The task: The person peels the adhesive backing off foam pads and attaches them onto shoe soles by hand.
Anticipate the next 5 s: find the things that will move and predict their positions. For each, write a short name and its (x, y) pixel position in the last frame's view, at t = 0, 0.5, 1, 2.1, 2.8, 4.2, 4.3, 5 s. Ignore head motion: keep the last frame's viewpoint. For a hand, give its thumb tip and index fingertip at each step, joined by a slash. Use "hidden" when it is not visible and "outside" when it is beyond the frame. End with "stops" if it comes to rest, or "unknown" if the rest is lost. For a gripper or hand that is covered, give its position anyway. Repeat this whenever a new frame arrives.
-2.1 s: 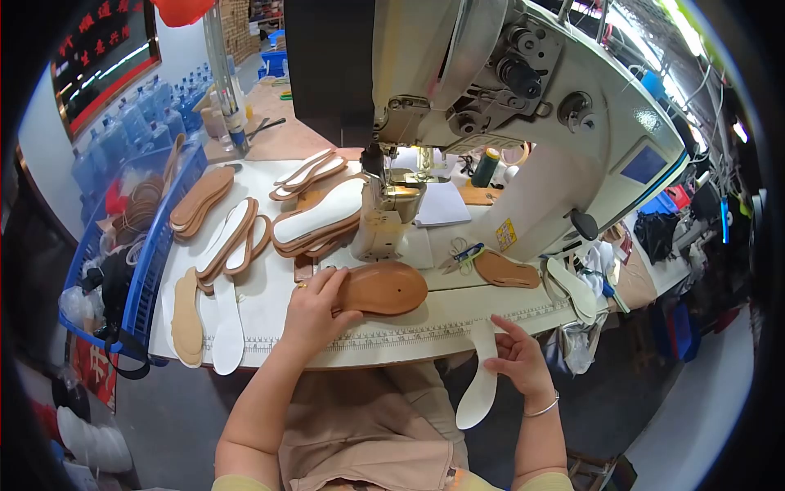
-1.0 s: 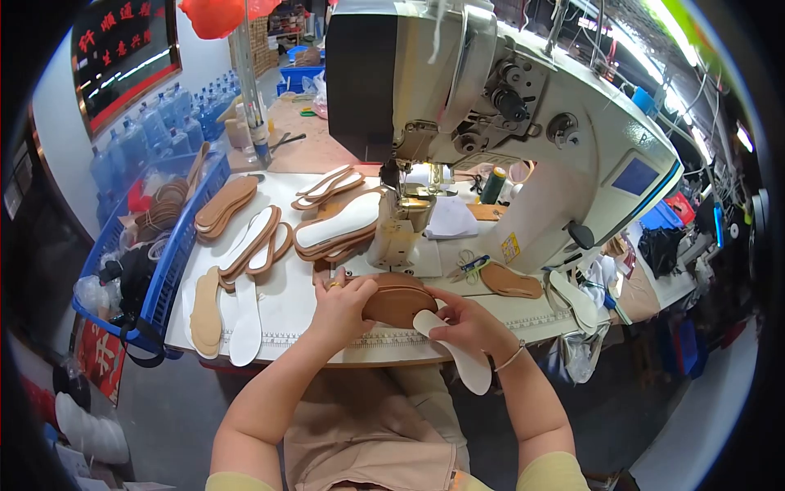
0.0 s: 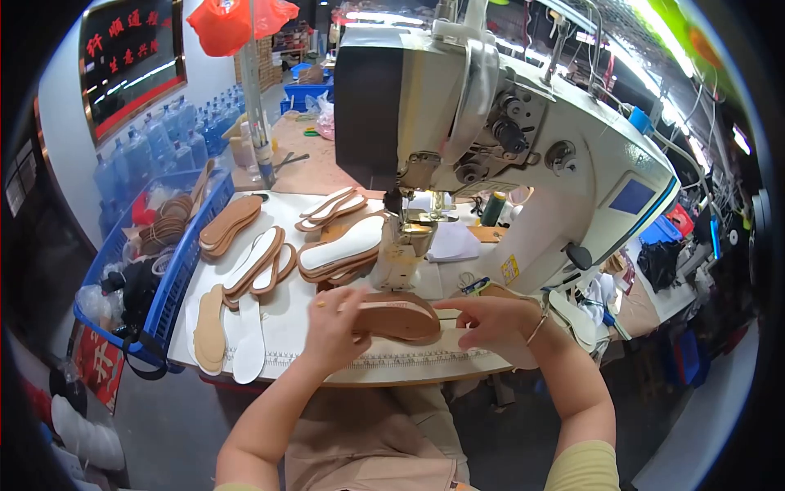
white foam pad: (513, 347) (489, 366) (409, 398) (387, 362) (396, 361) (403, 364) (403, 364) (391, 366)
brown shoe sole: (390, 322) (416, 365) (390, 362) (391, 368) (396, 365) (400, 367) (402, 367) (394, 367)
tan backing paper: hidden hidden hidden hidden hidden (486, 368) (517, 397) hidden
stack of brown soles: (386, 303) (382, 319) stops
left hand: (365, 335)/(364, 286) (408, 384)/(414, 347) (382, 407)/(377, 400) (348, 395)/(351, 382) (353, 396)/(355, 372) (411, 395)/(423, 358) (412, 392)/(428, 363) (431, 388)/(454, 369)
right hand: (464, 346)/(435, 307) (471, 361)/(444, 322) (427, 402)/(428, 397) (388, 366)/(396, 367) (431, 360)/(443, 359) (524, 369)/(529, 369) (543, 387)/(547, 387) (477, 415)/(482, 399)

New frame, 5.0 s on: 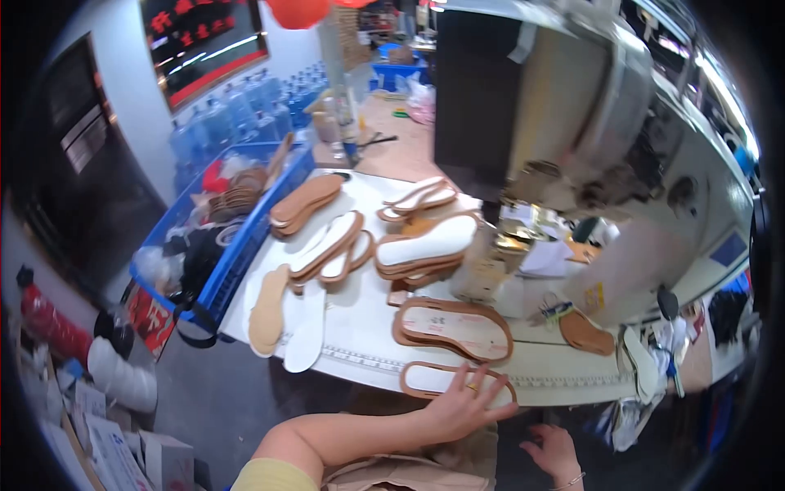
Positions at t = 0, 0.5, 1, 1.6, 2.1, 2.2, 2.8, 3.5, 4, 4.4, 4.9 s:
white foam pad: (451, 384) (306, 237) (333, 204) (348, 221) (366, 188) (369, 194) (359, 201) stops
brown shoe sole: (454, 385) (307, 240) (334, 208) (349, 225) (367, 192) (371, 198) (360, 205) stops
stack of white-padded soles: (326, 248) (326, 248) (326, 248) (344, 234) (356, 203) (359, 207) (357, 213) stops
tan-backed foam pad: (269, 309) (269, 309) (269, 309) (269, 309) (269, 309) (269, 309) (269, 309) (269, 309) (274, 300) (402, 403) (468, 457)
left hand: (486, 414)/(514, 400) (353, 220)/(371, 192) (386, 193)/(402, 168) (360, 268)/(344, 213) (367, 218)/(360, 182) (374, 223)/(362, 185) (408, 362)/(401, 315) (319, 370)/(302, 344) (274, 296)/(264, 287) (382, 392)/(385, 394) (457, 442)/(462, 441)
right hand: (520, 447)/(531, 431) (510, 444)/(520, 425) (503, 446)/(510, 427) (496, 439)/(499, 422) (491, 442)/(496, 423) (493, 439)/(496, 420) (463, 350)/(469, 326) (491, 366)/(491, 357) (501, 388)/(504, 382) (446, 401)/(447, 390) (461, 450)/(462, 450)

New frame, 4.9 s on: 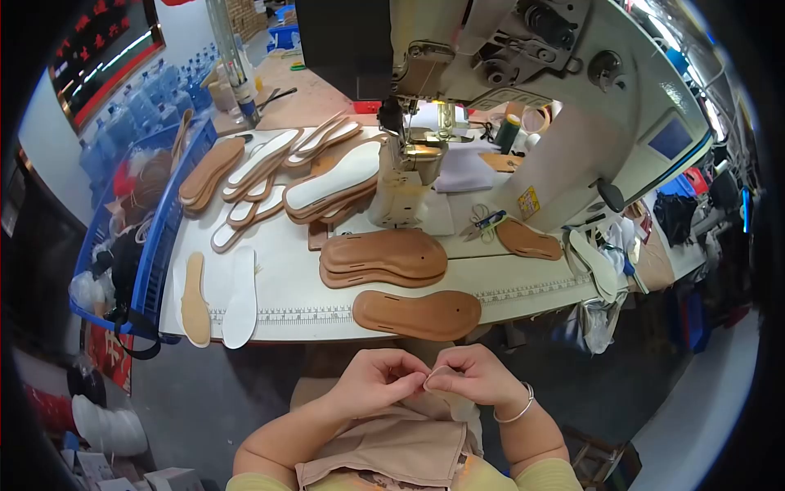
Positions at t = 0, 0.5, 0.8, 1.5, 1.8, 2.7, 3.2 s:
tan-backed foam pad: (439, 392) (440, 392) (434, 384) (428, 389) (427, 393) (408, 410) (454, 251)
left hand: (421, 378)/(427, 376) (422, 390)/(428, 390) (418, 385)/(424, 385) (416, 391)/(420, 389) (414, 394)/(421, 390) (416, 391)/(420, 395) (126, 288)/(119, 279)
right hand: (428, 386)/(431, 385) (432, 396)/(432, 391) (428, 393)/(432, 387) (427, 396)/(430, 388) (425, 401)/(431, 391) (437, 399)/(451, 390) (485, 224)/(487, 201)

